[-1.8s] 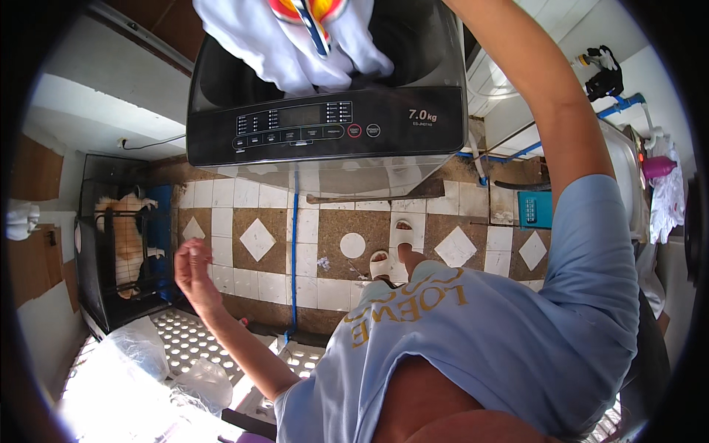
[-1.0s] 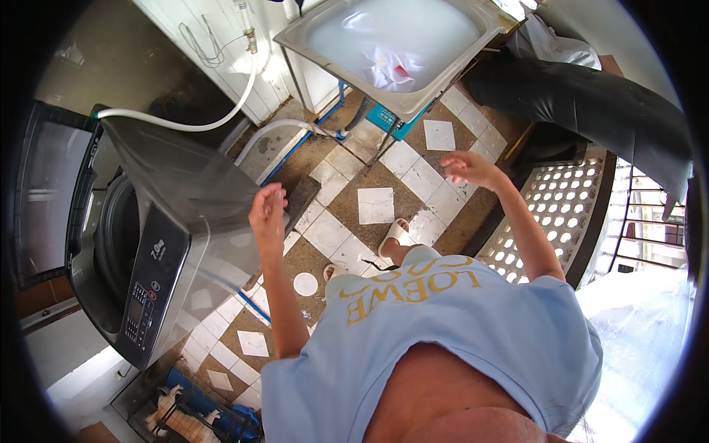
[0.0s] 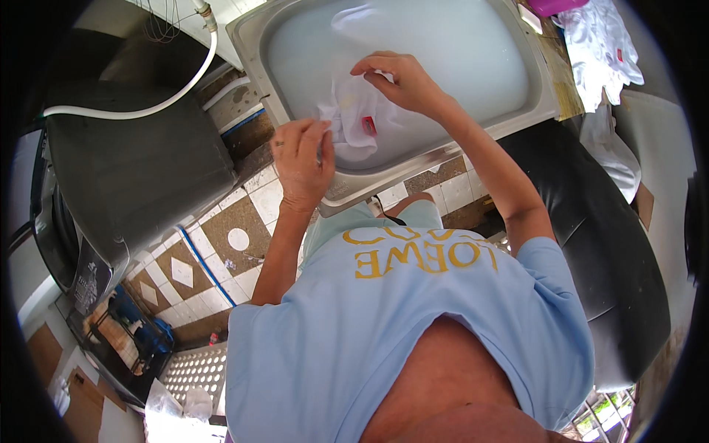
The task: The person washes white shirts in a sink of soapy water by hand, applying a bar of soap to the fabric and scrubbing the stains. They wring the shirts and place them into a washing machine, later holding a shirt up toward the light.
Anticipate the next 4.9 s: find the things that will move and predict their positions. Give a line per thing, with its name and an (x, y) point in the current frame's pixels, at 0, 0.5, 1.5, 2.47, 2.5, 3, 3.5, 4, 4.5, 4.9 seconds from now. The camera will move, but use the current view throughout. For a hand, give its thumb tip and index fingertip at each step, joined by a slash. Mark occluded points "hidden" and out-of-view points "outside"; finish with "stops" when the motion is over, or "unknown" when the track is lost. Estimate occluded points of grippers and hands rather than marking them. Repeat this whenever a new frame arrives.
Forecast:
white shirt with red label: (357, 116) (351, 114) (385, 105) (382, 88) (371, 93) (395, 78) (381, 79) (393, 66) (391, 74) (378, 72)
left hand: (328, 136)/(327, 122) (351, 130)/(337, 128) (364, 64)/(366, 58) (475, 49)/(459, 54) (452, 34)/(437, 42) (415, 7)/(412, 16) (433, 12)/(426, 19) (388, 22)/(383, 34) (372, 23)/(376, 30) (353, 26)/(357, 31)
right hand: (374, 77)/(362, 74) (361, 75)/(347, 77) (371, 38)/(364, 61) (412, 14)/(400, 22) (403, 11)/(391, 20) (404, 4)/(391, 16) (417, 5)/(411, 17) outside/(415, 12) (404, 54)/(397, 38) (384, 67)/(385, 57)

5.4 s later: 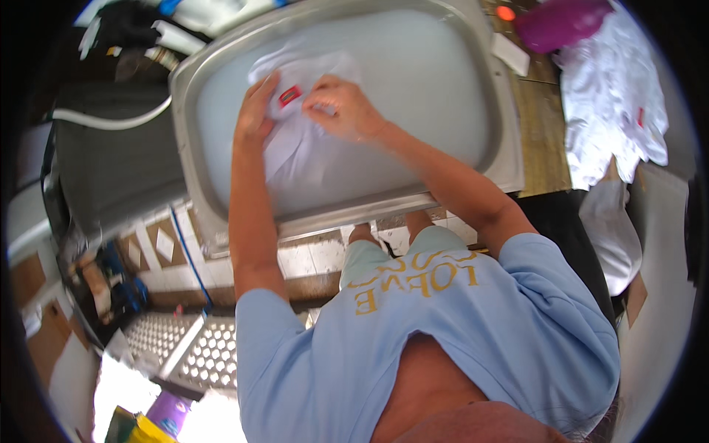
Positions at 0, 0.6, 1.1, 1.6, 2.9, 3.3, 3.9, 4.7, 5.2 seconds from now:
white shirt with red label: (299, 116) (305, 114) (304, 117) (304, 115) (287, 143) (315, 131) (326, 108) (312, 126) (327, 110)
left hand: (276, 75)/(287, 74) (277, 79)/(289, 82) (296, 66)/(307, 67) (255, 90)/(259, 87) (388, 59)/(372, 74) (348, 49)/(347, 59) (296, 43)/(299, 68) (387, 45)/(378, 57) (288, 58)/(283, 72)
right hand: (311, 110)/(310, 107) outside (372, 15)/(359, 17) (362, 49)/(377, 60) (353, 56)/(341, 65) (341, 54)/(326, 63) (386, 26)/(376, 46) (384, 39)/(365, 50) (404, 8)/(393, 30)

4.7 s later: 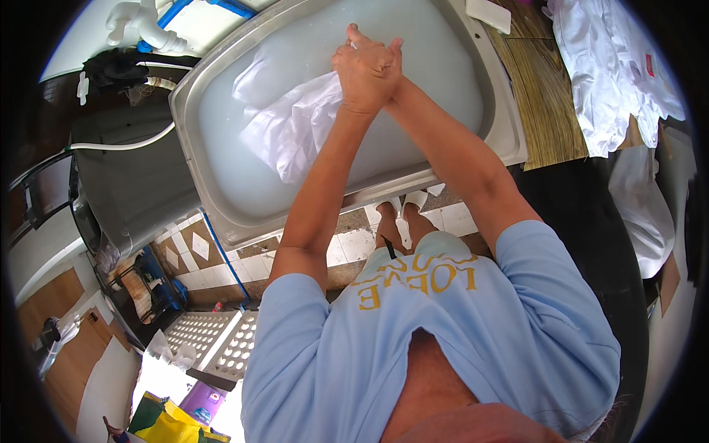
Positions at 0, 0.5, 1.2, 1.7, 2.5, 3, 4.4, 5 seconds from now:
white shirt with red label: (297, 124) (303, 107) (312, 102) (327, 109) (312, 107) (311, 108) (319, 98) (307, 105)
white bar of soap: (489, 13) (489, 13) (489, 13) (483, 10) outside (364, 31) hidden (475, 21)
left hand: (353, 32)/(348, 45) (255, 68)/(255, 80) (287, 63)/(310, 61) (288, 70)/(350, 62) (256, 86)/(318, 62) (261, 84)/(316, 62) (306, 75)/(329, 63) (255, 79)/(270, 69)
right hand: (353, 25)/(335, 41) outside/(353, 15) (328, 14)/(339, 31) (496, 9)/outside outside (354, 29)/(345, 17) (423, 16)/outside (350, 13)/(341, 29)

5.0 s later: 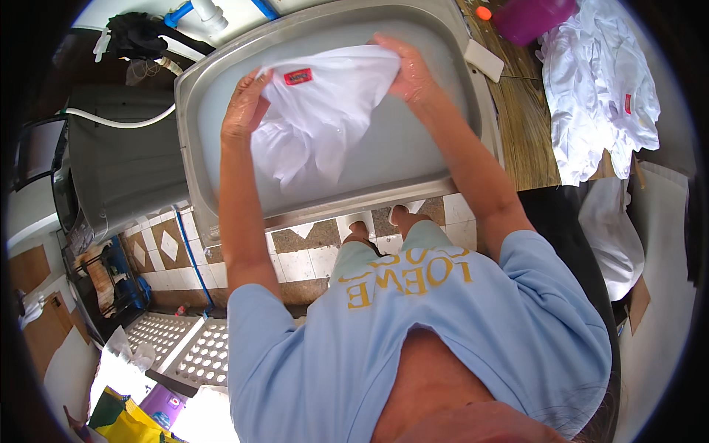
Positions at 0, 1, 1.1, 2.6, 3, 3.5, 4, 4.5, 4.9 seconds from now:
white shirt with red label: (319, 109) (314, 128) (315, 121) (328, 102) (314, 116) (322, 96) (329, 109) (296, 124) (310, 124)
left hand: (278, 72)/(293, 67) (350, 39)/(341, 53) (331, 37)/(322, 53) (322, 10)/(352, 34) (359, 35)/(347, 49) (292, 20)/(294, 41) (321, 73)/(318, 85) (373, 53)/(361, 65) (318, 37)/(305, 56)
right hand: (378, 33)/(367, 45) (368, 43)/(355, 60) (358, 41)/(347, 61) (376, 41)/(366, 53) (359, 39)/(340, 48) (378, 58)/(373, 60) (377, 45)/(370, 49) (352, 46)/(330, 46) (337, 40)/(323, 57)

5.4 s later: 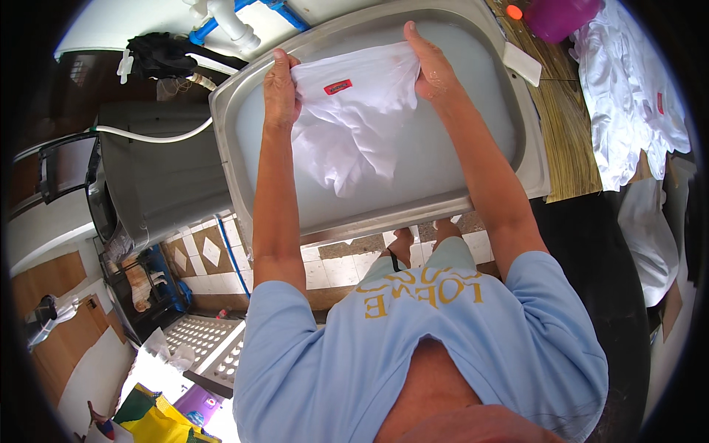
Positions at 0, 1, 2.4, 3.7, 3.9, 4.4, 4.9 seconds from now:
white shirt with red label: (349, 113) (360, 112) (365, 121) (357, 113) (359, 111) (340, 108) (337, 103)
left hand: (272, 51)/(297, 69) (327, 71)/(323, 72) (347, 84)/(336, 84) (323, 79)/(316, 83) (333, 139)/(320, 131) (281, 103)/(270, 97) (264, 99)/(258, 91)
right hand: (410, 23)/(393, 38) (408, 41)/(401, 41) (383, 73)/(399, 73) (422, 57)/(425, 41) (379, 153)/(367, 125) (412, 58)/(412, 41) (405, 63)/(404, 56)

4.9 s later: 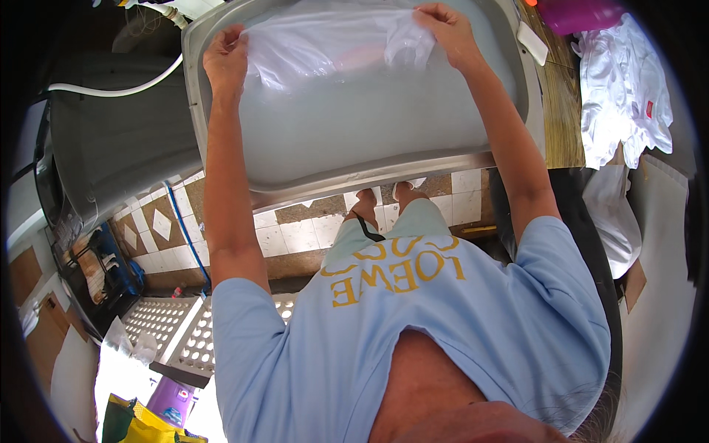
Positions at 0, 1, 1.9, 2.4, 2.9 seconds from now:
white shirt with red label: (335, 47) (331, 18) (364, 20) (365, 22) (354, 18)
left hand: (249, 34)/(243, 26) (314, 39)/(296, 53) (297, 25)/(298, 26) (312, 29)/(295, 27) (283, 10)/(269, 12)
right hand: (417, 18)/(414, 12) (383, 42)/(393, 43) outside outside outside

